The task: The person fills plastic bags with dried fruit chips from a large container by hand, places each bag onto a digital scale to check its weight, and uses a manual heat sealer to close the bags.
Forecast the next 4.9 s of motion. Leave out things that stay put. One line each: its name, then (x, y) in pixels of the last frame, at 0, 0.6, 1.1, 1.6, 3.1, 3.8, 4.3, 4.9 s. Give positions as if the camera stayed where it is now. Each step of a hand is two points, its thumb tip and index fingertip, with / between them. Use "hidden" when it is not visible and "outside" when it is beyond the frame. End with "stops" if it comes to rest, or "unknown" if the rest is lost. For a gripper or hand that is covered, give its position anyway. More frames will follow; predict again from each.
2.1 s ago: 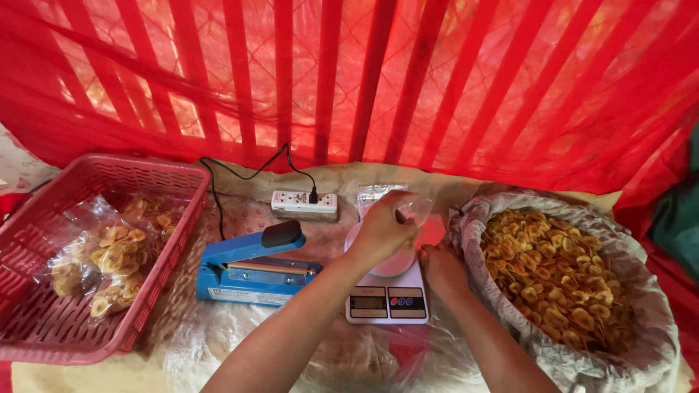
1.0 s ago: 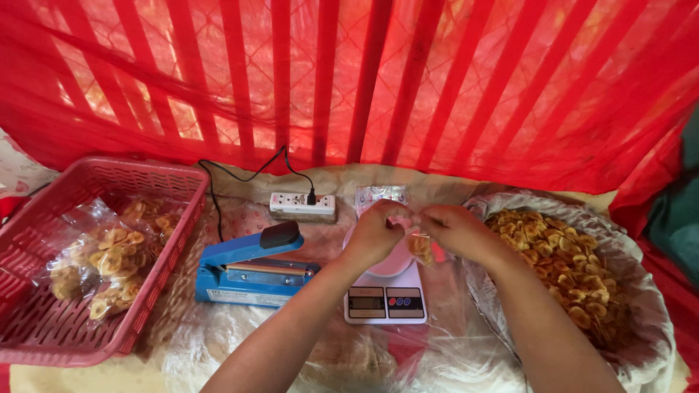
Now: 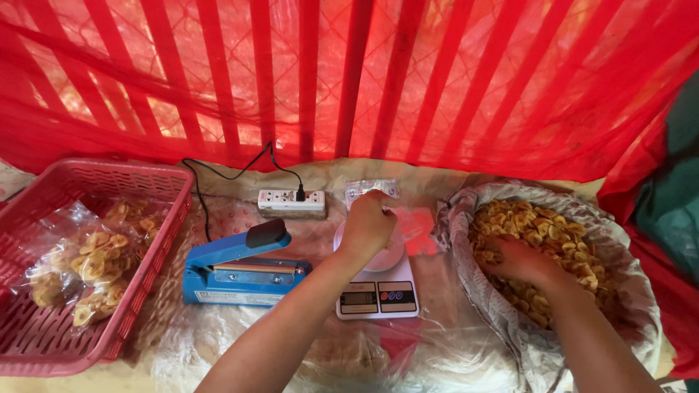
clear plastic bag for chips: (391, 227) (388, 226) (393, 225) (378, 214) (373, 223) (383, 211) (370, 234) (368, 237)
pinch of dried banana chips: hidden (503, 250) (413, 203) hidden hidden hidden hidden hidden
left hand: (387, 212)/(395, 201) (382, 212)/(389, 195) (388, 212)/(394, 195) (369, 210)/(374, 190) (368, 217)/(373, 197) (372, 210)/(369, 195) (358, 265)/(370, 253) (353, 260)/(365, 248)
right hand: (486, 266)/(485, 237) (507, 253)/(510, 240) (417, 212)/(414, 196) (482, 214)/(494, 211) (391, 215)/(386, 207) (400, 202)/(398, 197) (424, 258)/(414, 245) (520, 290)/(518, 268)

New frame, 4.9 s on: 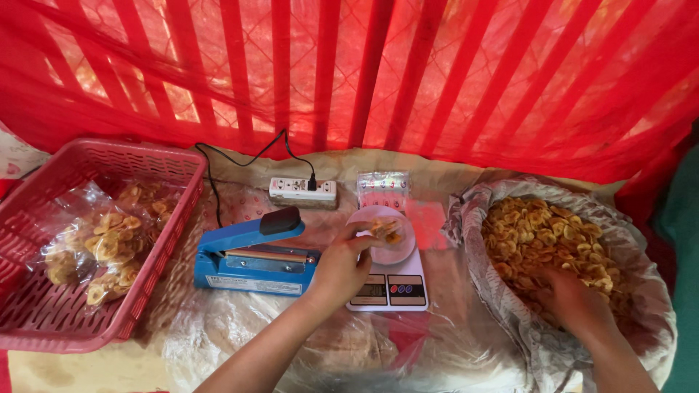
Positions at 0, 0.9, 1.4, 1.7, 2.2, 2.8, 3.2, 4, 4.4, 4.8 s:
clear plastic bag for chips: (384, 231) (390, 231) (398, 221) (394, 220) (398, 232) (395, 217) (399, 216) (388, 233) stops
pinch of dried banana chips: hidden (525, 257) (422, 206) (410, 199) (414, 203) hidden hidden hidden hidden hidden
left hand: (368, 254)/(381, 243) (380, 241)/(384, 227) (394, 211)/(398, 202) (387, 210)/(394, 202) (402, 218)/(402, 214) (389, 209)/(397, 200) (386, 208)/(392, 198) (362, 252)/(374, 240) (351, 245)/(355, 231) (366, 267)/(385, 247)
right hand: (536, 293)/(534, 270) (531, 262)/(532, 251) (427, 207)/(423, 198) (416, 200)/(410, 192) (418, 205)/(415, 195) (415, 211)/(415, 204) (421, 207)/(424, 209) (479, 246)/(478, 237) (559, 246)/(559, 227) (438, 281)/(420, 261)

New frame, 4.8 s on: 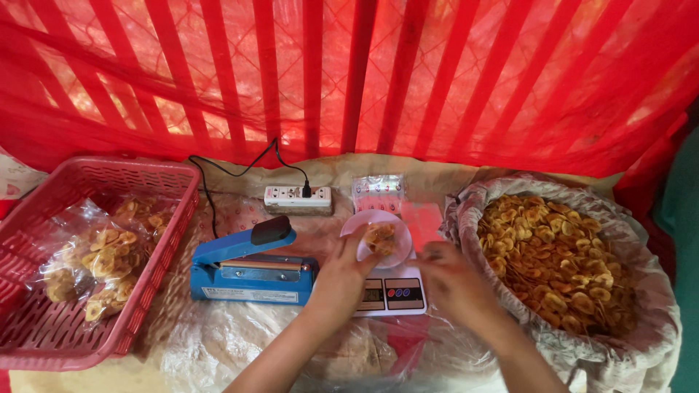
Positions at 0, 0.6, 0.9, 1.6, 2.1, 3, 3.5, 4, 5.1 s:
clear plastic bag for chips: (380, 238) (397, 252) (395, 245) (388, 238) (393, 241) (396, 211) (381, 226) (375, 225) (375, 230)
left hand: (359, 273)/(378, 252) (377, 247)/(370, 240) (390, 235)/(383, 225) (379, 223)/(378, 224) (383, 227)/(380, 229) (376, 228)/(374, 228) (365, 217)/(370, 214) (355, 216)/(350, 216) (364, 210)/(361, 211)
right hand: (434, 283)/(414, 264) (417, 253)/(429, 248) (413, 241)/(412, 234) (400, 234)/(397, 227) (421, 220)/(412, 217) (427, 185)/(419, 184) (403, 202)/(398, 200) (392, 214)/(389, 211) (389, 231)/(386, 215)

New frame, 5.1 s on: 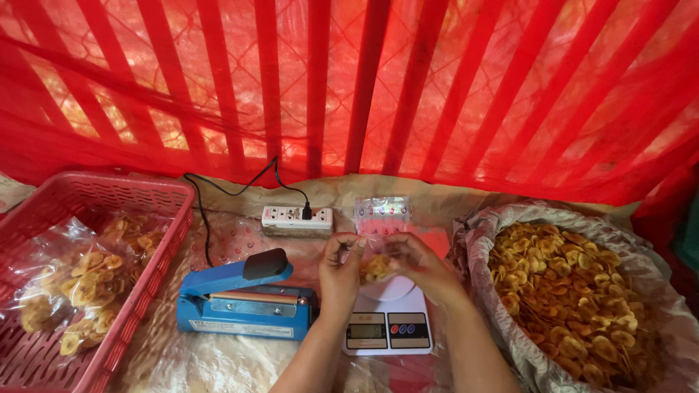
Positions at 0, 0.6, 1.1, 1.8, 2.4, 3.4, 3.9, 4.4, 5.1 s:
clear plastic bag for chips: (377, 263) (388, 272) (393, 256) (391, 265) (382, 262) (392, 256) (378, 261) (383, 264) (414, 243)
left hand: (365, 243)/(362, 243) (383, 253)/(375, 244) (373, 250)/(374, 248) (373, 250)/(373, 249) (363, 245)/(365, 244) (355, 242)/(369, 234) (352, 242)/(359, 243) (361, 239)/(369, 238) (389, 264)/(385, 246)
right hand: (392, 264)/(388, 246) (391, 256)/(388, 254) (419, 234)/(418, 232) (423, 229)/(419, 227) (405, 247)/(403, 243) (416, 237)/(414, 235) (414, 244)/(407, 236) (397, 276)/(391, 258) (435, 229)/(432, 224)

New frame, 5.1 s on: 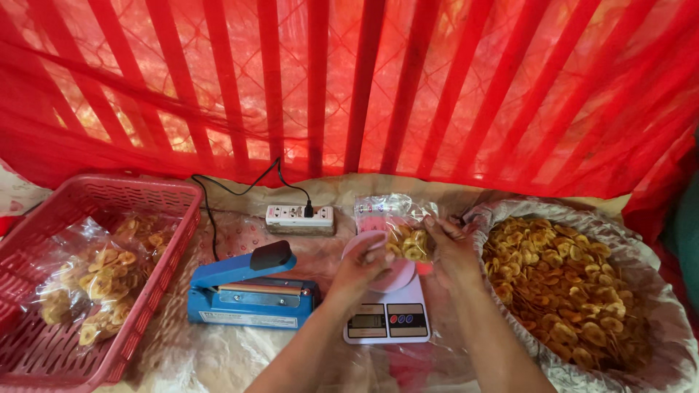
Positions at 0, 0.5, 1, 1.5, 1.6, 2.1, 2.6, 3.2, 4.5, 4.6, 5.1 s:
clear plastic bag for chips: (411, 236) (399, 242) (396, 244) (395, 249) (395, 251) (392, 245) (394, 248) (392, 252) (255, 291) (257, 289) (264, 286)
left hand: (387, 255)/(384, 240) (365, 259)/(376, 259) (358, 260)/(361, 261) (373, 243)/(373, 240) (375, 238)/(375, 230) (369, 223)/(375, 223) (373, 221)/(379, 223) (375, 228)/(380, 229) (247, 295)/(262, 299) (249, 297)/(263, 300) (244, 304)/(260, 304)
right hand: (431, 223)/(428, 218) (424, 228)/(420, 225) (424, 229)/(418, 223) (418, 227)/(410, 226) (418, 228)/(408, 225) (426, 226)/(420, 218) (420, 228)/(414, 220) (418, 236)/(414, 227) (286, 310)/(269, 307) (290, 307)/(268, 305) (299, 314)/(284, 287)

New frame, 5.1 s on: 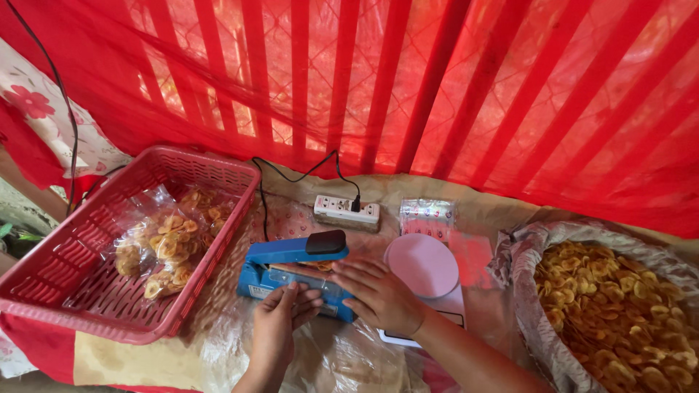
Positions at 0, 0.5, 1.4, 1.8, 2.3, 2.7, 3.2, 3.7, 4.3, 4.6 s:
clear plastic bag for chips: (313, 272) (313, 272) (292, 275) (293, 274) (290, 277) (292, 276) (305, 275) stops
left hand: (291, 285)/(305, 288) (291, 287)/(307, 290) (293, 288)/(305, 290) (288, 283)/(301, 288) (276, 282)/(289, 288) (291, 287)/(303, 294) stops
right hand: (345, 304)/(335, 275) (379, 249)/(375, 235) (301, 291)/(288, 258) (311, 294)/(301, 261) (310, 302)/(299, 261) (312, 303)/(303, 260) (325, 298)/(321, 252) (333, 306)/(330, 265) (328, 305)/(329, 269) (343, 300)/(333, 286)

